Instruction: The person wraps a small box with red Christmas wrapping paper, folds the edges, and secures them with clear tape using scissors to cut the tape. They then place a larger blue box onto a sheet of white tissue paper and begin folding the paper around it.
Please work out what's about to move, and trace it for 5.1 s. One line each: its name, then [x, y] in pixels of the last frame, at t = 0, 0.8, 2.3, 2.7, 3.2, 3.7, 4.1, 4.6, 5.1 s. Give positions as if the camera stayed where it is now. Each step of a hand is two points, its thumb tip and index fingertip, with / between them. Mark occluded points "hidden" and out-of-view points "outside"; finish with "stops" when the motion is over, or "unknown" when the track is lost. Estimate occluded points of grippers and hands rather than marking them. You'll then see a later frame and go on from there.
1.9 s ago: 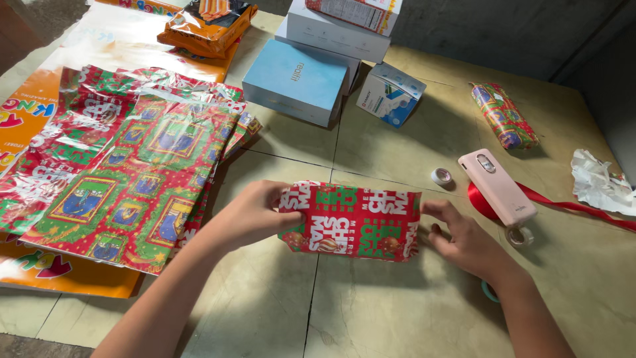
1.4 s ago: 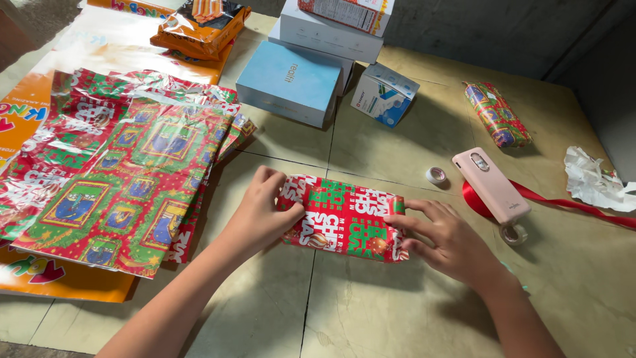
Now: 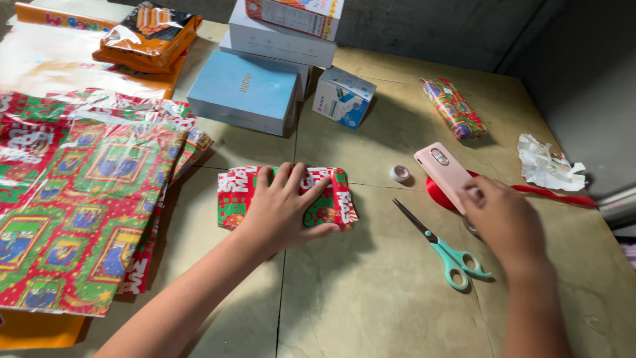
small box in red Christmas wrapping paper: [286, 199] [300, 199] stops
teal-handled scissors: [441, 249] [441, 249] [441, 249] [447, 252] [472, 273] [509, 254] [526, 241] [478, 215] [474, 214]
clear tape roll with brown core: [473, 228] [483, 212] [439, 220] [430, 226] [435, 230] stops
left hand: [334, 230]/[325, 176] [424, 241]/[441, 218] [443, 226]/[432, 210] [438, 235]/[433, 220] [441, 239]/[437, 227] [446, 240]/[438, 228] [445, 242]/[435, 232] stops
right hand: [461, 195]/[471, 191] [466, 221]/[477, 219] [452, 244]/[439, 238] [449, 273]/[460, 259] [487, 303]/[502, 290] [538, 283]/[552, 269] [539, 266]/[574, 251] [499, 232]/[526, 217] [492, 233]/[520, 221]

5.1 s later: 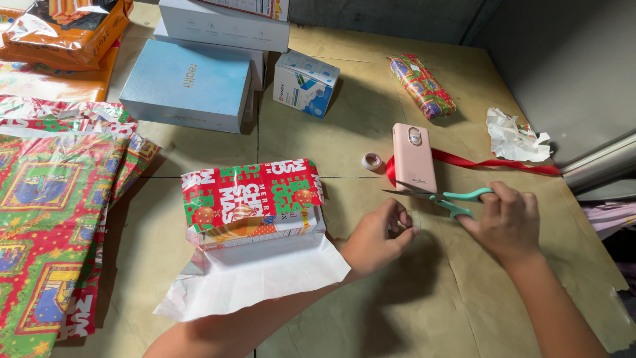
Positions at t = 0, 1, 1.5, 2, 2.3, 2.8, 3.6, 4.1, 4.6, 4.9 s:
teal-handled scissors: [441, 199] [456, 218] [452, 219] stops
clear tape roll with brown core: [406, 221] [399, 227] [392, 216] [393, 216] [393, 216] [390, 213] [393, 228] [395, 236] [407, 225] [406, 221]
left hand: [417, 232]/[401, 222] [395, 242]/[403, 214] [386, 226]/[386, 218] [386, 226]/[385, 219] [396, 229]/[389, 200] [389, 228]/[393, 197] [383, 232]/[405, 198] [392, 225]/[394, 212] [402, 203]/[407, 190] [405, 183]/[410, 176]
right hand: [460, 213]/[485, 200] [482, 244]/[488, 231] [418, 205]/[420, 186] [411, 197]/[414, 187] [420, 182]/[422, 173] [433, 166]/[437, 162] [444, 202]/[448, 196] [429, 253]/[424, 253] [431, 243]/[424, 241] [431, 233]/[426, 233]

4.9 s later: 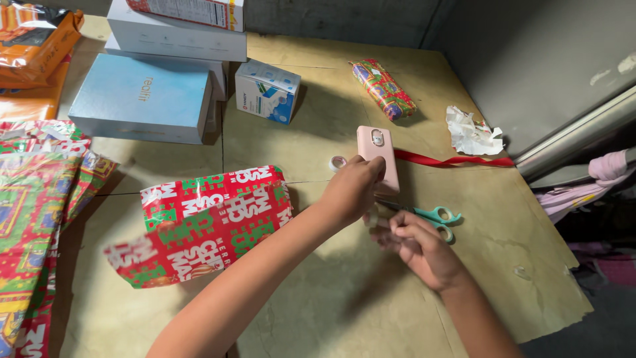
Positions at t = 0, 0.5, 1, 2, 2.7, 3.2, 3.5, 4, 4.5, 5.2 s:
small box in red Christmas wrapping paper: [214, 222] [214, 222] [214, 224] [225, 221] [217, 222] [211, 223] [212, 218] [232, 253] [234, 276] [235, 276]
clear tape roll with brown core: [377, 220] [372, 215] [361, 208] stops
left hand: [373, 183]/[377, 176] [373, 186]/[373, 166] [278, 322]/[250, 262] [238, 198]/[250, 181] [251, 200]/[248, 182] [237, 194]/[235, 185] [238, 217]/[231, 197] [225, 233]/[236, 221] [231, 246]/[221, 225] [230, 244]/[230, 229]
right hand: [400, 230]/[395, 230] [405, 247]/[391, 235] [403, 238]/[397, 226] [328, 224]/[324, 206] [261, 297]/[252, 238] [259, 280]/[256, 233] [269, 246]/[262, 218] [284, 214]/[283, 208] [252, 220]/[254, 214] [243, 231]/[260, 232]

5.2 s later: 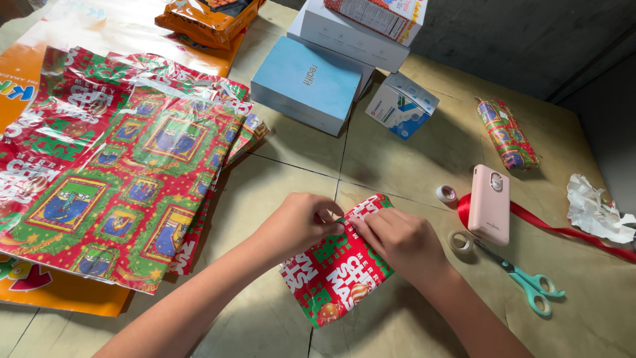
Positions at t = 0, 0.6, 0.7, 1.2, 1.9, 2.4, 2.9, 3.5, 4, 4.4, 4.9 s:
small box in red Christmas wrapping paper: [338, 261] [340, 262] [341, 261] [350, 260] [345, 237] [340, 211] stops
teal-handled scissors: [516, 272] [516, 272] [516, 272] [516, 272] [516, 272] [524, 273] [524, 295] [510, 315] [523, 338] [507, 319] [500, 304]
clear tape roll with brown core: [461, 243] [461, 243] [461, 243] [461, 243] [461, 243] [461, 243] [469, 250] [447, 248] [437, 267] [435, 269] [431, 274]
left hand: [341, 230]/[341, 217] [342, 229]/[341, 219] [342, 228]/[342, 219] [342, 227]/[332, 225] [338, 216]/[333, 184] [435, 263]/[439, 246] [472, 252]/[453, 240] [447, 260]/[442, 249] [440, 279]/[429, 271] [436, 284]/[426, 274] [440, 292]/[420, 281]
right hand: [357, 224]/[373, 230] [387, 247]/[357, 224] [390, 251]/[362, 229] [417, 234]/[431, 224] [437, 267]/[432, 259] [539, 289]/[551, 279] [534, 324]/[554, 321] outside outside outside [511, 345]/[516, 351]

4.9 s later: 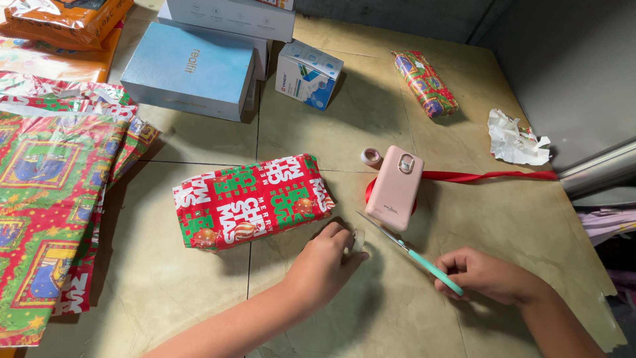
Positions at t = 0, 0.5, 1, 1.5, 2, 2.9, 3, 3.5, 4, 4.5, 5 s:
teal-handled scissors: [413, 256] [409, 260] [412, 262] [412, 262] [412, 262] [412, 262] [412, 262] [423, 278] [452, 298] [431, 278] [417, 268]
clear tape roll with brown core: [355, 242] [372, 235] [380, 247] [387, 255] [380, 280] [351, 307] stops
left hand: [365, 257]/[347, 251] [370, 253]/[369, 234] [366, 267]/[372, 250] [378, 280]/[378, 258] [388, 311]/[377, 285] [362, 322]/[347, 316] [361, 319]/[348, 313] [358, 317]/[341, 313] stops
right hand: [438, 288]/[444, 292] [427, 278]/[433, 261] [401, 258]/[396, 241] [406, 253]/[406, 243] [457, 209]/[462, 201] [410, 200]/[425, 188] [429, 246]/[445, 240] [447, 305]/[455, 288] [484, 334]/[481, 323] [461, 303]/[457, 302] [452, 293]/[457, 293]

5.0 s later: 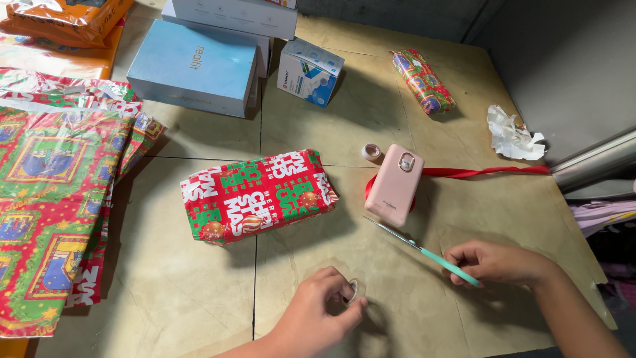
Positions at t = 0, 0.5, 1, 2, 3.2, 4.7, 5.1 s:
teal-handled scissors: [423, 251] [420, 247] [411, 244] [424, 267] stops
clear tape roll with brown core: [353, 292] [354, 296] [353, 297] [350, 269] [356, 258] [347, 231] [347, 232]
pink power bank: [395, 185] [395, 185] [395, 185] [395, 185] [395, 185] [402, 193] [406, 194]
left hand: [362, 305]/[345, 303] [363, 309]/[344, 308] [362, 312]/[344, 310] [351, 284]/[338, 275] [345, 262]/[344, 267] [352, 242]/[345, 232] [351, 247]/[346, 236]
right hand: [452, 282]/[457, 281] [449, 276]/[452, 277] [438, 266]/[442, 272] [432, 274]/[441, 245] [383, 266]/[374, 262] [399, 217]/[405, 174] [430, 224]/[450, 207]

